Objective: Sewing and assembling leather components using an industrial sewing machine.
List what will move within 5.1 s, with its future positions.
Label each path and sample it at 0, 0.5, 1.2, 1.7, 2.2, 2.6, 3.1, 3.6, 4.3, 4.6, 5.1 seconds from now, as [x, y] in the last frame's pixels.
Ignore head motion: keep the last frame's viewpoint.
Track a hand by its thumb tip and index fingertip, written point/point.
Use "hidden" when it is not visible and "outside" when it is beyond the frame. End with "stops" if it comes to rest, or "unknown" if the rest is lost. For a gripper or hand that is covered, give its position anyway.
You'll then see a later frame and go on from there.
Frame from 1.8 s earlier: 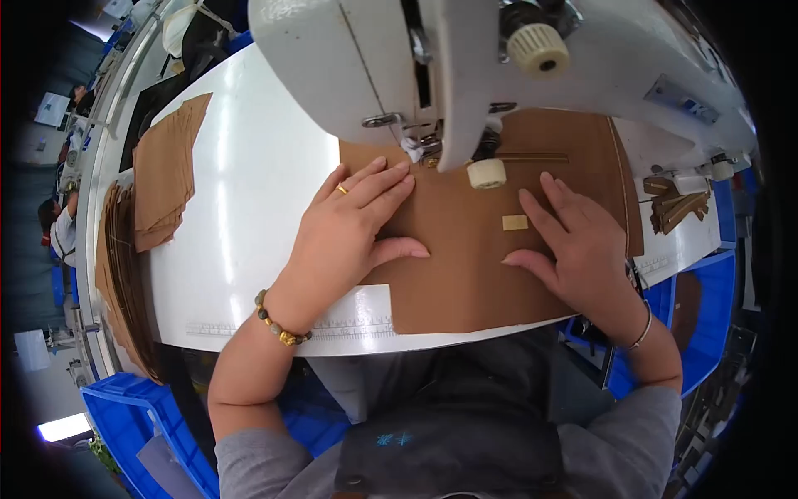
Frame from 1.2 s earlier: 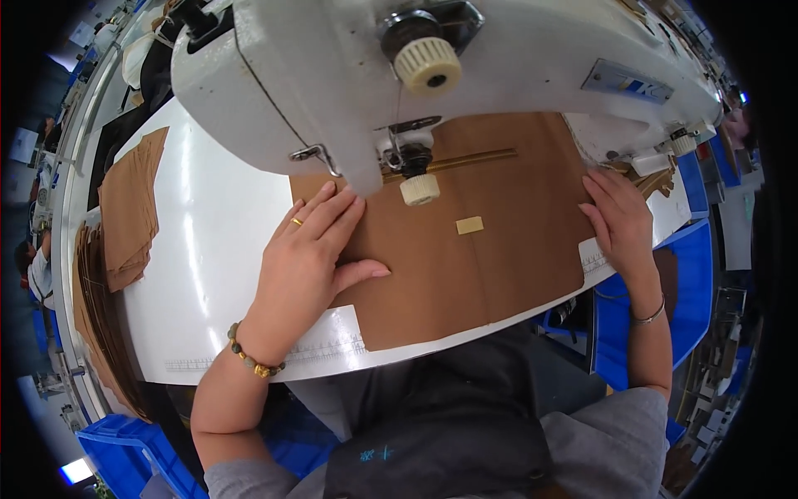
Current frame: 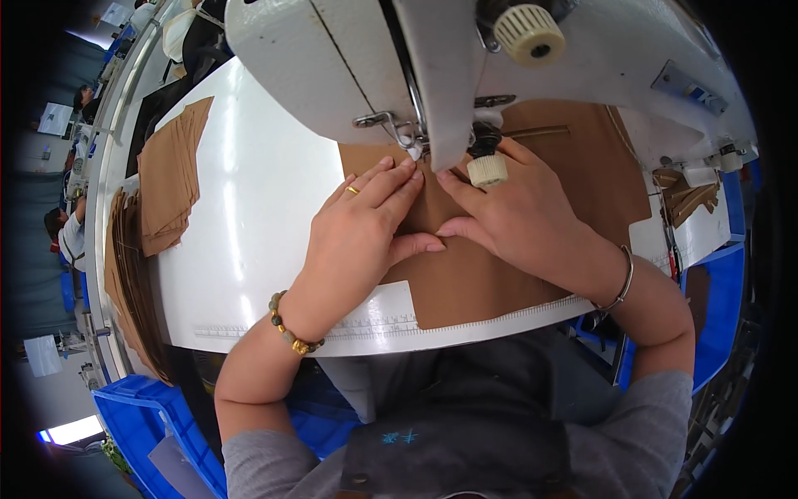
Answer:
brown panel with sewn-in zipper: [499, 206] [497, 200] [502, 191] [501, 191] [509, 170] [502, 162] [472, 196] [478, 303] [484, 298] stops
red and black thread snips: [671, 253] [671, 253] [671, 253] [671, 253] [671, 253] [671, 253] [671, 253] [668, 239] [435, 230] [434, 207] [625, 196]
left hand: [434, 247]/[414, 179] [435, 243]/[411, 175] [433, 235]/[413, 168] [433, 234]/[414, 167] [421, 196]/[419, 155] [421, 208]/[427, 175] [382, 266]/[395, 243] [383, 374]/[405, 355] [404, 362]/[420, 348] [404, 362]/[423, 350] [406, 354]/[419, 345]
right hand: [450, 231]/[453, 181] [449, 223]/[451, 172] [499, 107]/[499, 108] [483, 172]/[526, 170] [307, 273]/[388, 89] [310, 286]/[311, 223] [359, 396]/[337, 329] [671, 257]/[677, 242] [453, 248]/[441, 226] [458, 215]/[445, 193] [622, 206]/[624, 182]

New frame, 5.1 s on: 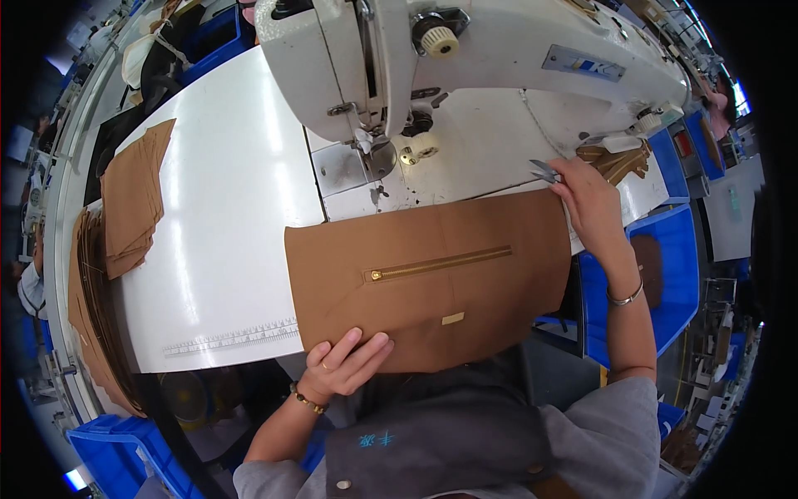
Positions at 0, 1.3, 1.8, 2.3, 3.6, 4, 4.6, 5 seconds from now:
brown panel with sewn-in zipper: [439, 289] [397, 301] [690, 257] [647, 260] stops
red and black thread snips: [552, 175] [597, 193] stops
brown zipper with gold teeth: hidden hidden hidden hidden [421, 283] [366, 227] [439, 307] [504, 409]
left hand: [374, 350]/[384, 339] [353, 345]/[363, 336] [343, 320]/[355, 310] [351, 324]/[362, 312] [356, 210]/[336, 156] [324, 182]/[319, 154] [326, 187]/[340, 152] [336, 183]/[349, 153]
right hand: [550, 183]/[549, 162] [460, 269]/[487, 250] [704, 298]/[700, 301] [645, 179]/[643, 167] [445, 238]/[436, 227] [417, 209]/[411, 193] [429, 298]/[407, 300] [515, 476]/[506, 498]

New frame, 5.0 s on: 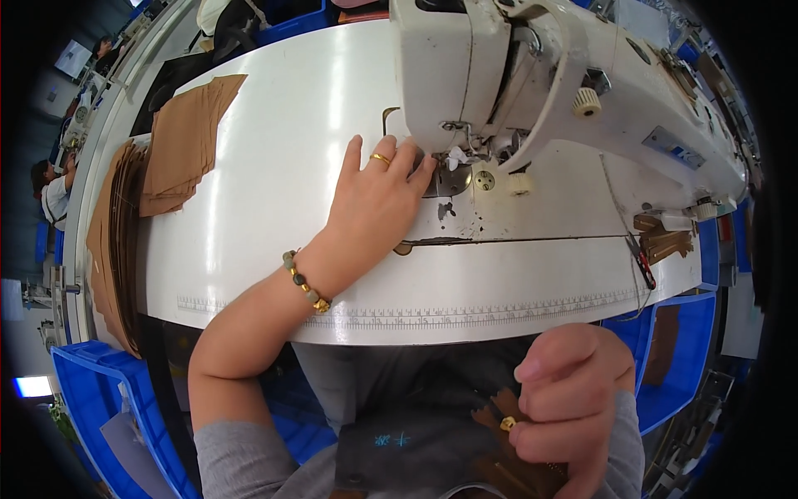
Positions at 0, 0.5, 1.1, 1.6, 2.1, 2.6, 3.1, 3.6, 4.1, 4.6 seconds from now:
brown zipper with gold teeth: [517, 455] [533, 492] [536, 357] [527, 341] [470, 340] [472, 366] [495, 294] [491, 306] [497, 301] [498, 282]
small brown rectangular pocket piece: [185, 140] [185, 140] [185, 136] [257, 186] [309, 222] [384, 282] [463, 286] [462, 279] [462, 279] [463, 260]
left hand: [403, 185]/[422, 159] [238, 146]/[231, 130] [188, 142]/[190, 147] [225, 189]/[244, 171] [266, 264]/[296, 212] [347, 283]/[330, 259] [415, 257]/[409, 239] [411, 254]/[438, 209] [419, 258]/[438, 202] [422, 226]/[439, 180]
right hand: outside outside [516, 352]/[484, 348] [505, 323]/[486, 315] [465, 328]/[461, 320] [469, 336]/[477, 332] [471, 244]/[467, 229] [464, 244]/[455, 221] [468, 240]/[456, 220] [472, 214]/[460, 198]

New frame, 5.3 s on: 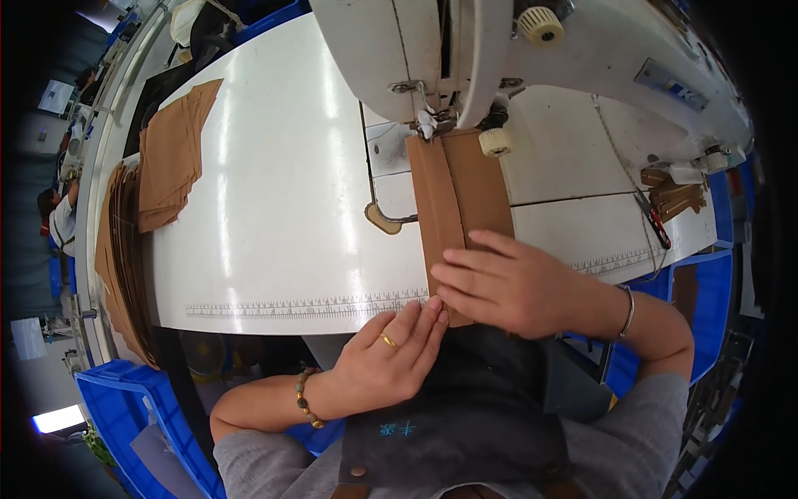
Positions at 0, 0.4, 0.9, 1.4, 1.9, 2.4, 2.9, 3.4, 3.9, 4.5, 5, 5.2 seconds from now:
brown zipper with gold teeth: hidden hidden [467, 289] [457, 229] [457, 230] [456, 233] [457, 239] [457, 238] [459, 236] [462, 228] [461, 231] [451, 236]
small brown rectangular pocket piece: [461, 225] [465, 226] [476, 232] [480, 237] [480, 235] [481, 236] [484, 243] [484, 242] [485, 243] [488, 235] [485, 218] [482, 218]
left hand: [418, 341]/[436, 313] [430, 251]/[428, 204] [433, 239]/[426, 162] [439, 240]/[420, 171] [428, 242]/[424, 169] [428, 243]/[423, 173] [430, 255]/[427, 181] [432, 247]/[420, 173] [434, 245]/[429, 173] [434, 233]/[429, 162] [432, 239]/[450, 196] [423, 253]/[442, 212]
right hand: [470, 307]/[450, 284] [481, 345]/[458, 319] [461, 246]/[462, 233] [463, 207]/[438, 186] [465, 200]/[442, 179] [466, 203]/[440, 180] [461, 215]/[439, 176] [462, 216]/[438, 172] [468, 212]/[445, 172] [468, 201]/[444, 160] [481, 291]/[474, 267] [474, 330]/[468, 319]

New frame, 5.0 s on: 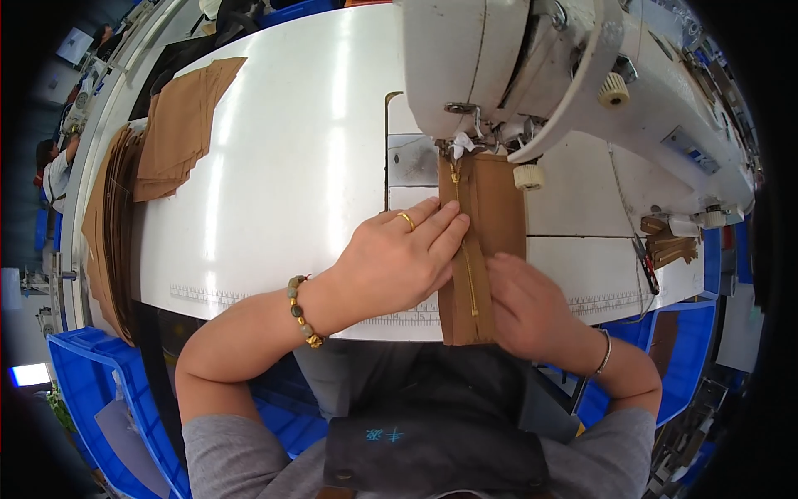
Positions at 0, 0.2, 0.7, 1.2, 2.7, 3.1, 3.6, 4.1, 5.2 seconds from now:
brown zipper with gold teeth: [466, 252] [456, 255] [457, 250] [458, 249] [460, 243] [458, 250] [457, 276] [455, 302] [452, 248]
small brown rectangular pocket piece: [491, 243] [488, 242] [488, 243] [484, 249] [494, 248] [486, 250] [511, 315] [520, 315] [519, 322]
brown panel with zipper slot: [98, 231] [98, 231] [98, 231] [98, 231] [96, 228] [253, 245] [401, 310] [417, 315] [411, 252]
left hand: [435, 256]/[461, 217] [425, 268]/[450, 230] [431, 290]/[457, 255] [438, 309]/[456, 259] [91, 253]/[90, 260] [283, 305]/[289, 251] [447, 304]/[476, 261] [437, 254]/[447, 195] [426, 162]/[424, 141]
right hand: [476, 313]/[474, 288] [464, 350]/[460, 338] [463, 344]/[459, 337] [467, 284]/[475, 254] [462, 276]/[459, 195] [453, 283]/[452, 203] [467, 253]/[456, 206] [469, 256]/[459, 211] [471, 275]/[452, 209]

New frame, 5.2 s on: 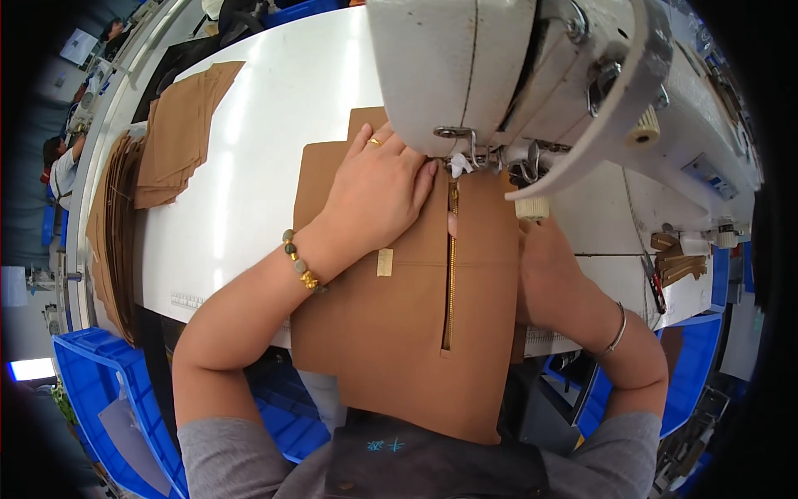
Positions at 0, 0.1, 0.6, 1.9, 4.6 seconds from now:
small brown rectangular pocket piece: [517, 343] [518, 343] hidden hidden [526, 275]
left hand: [426, 173]/[425, 150] [424, 196]/[425, 162] [427, 229]/[435, 182] [425, 238]/[441, 194] [450, 256]/[445, 191]

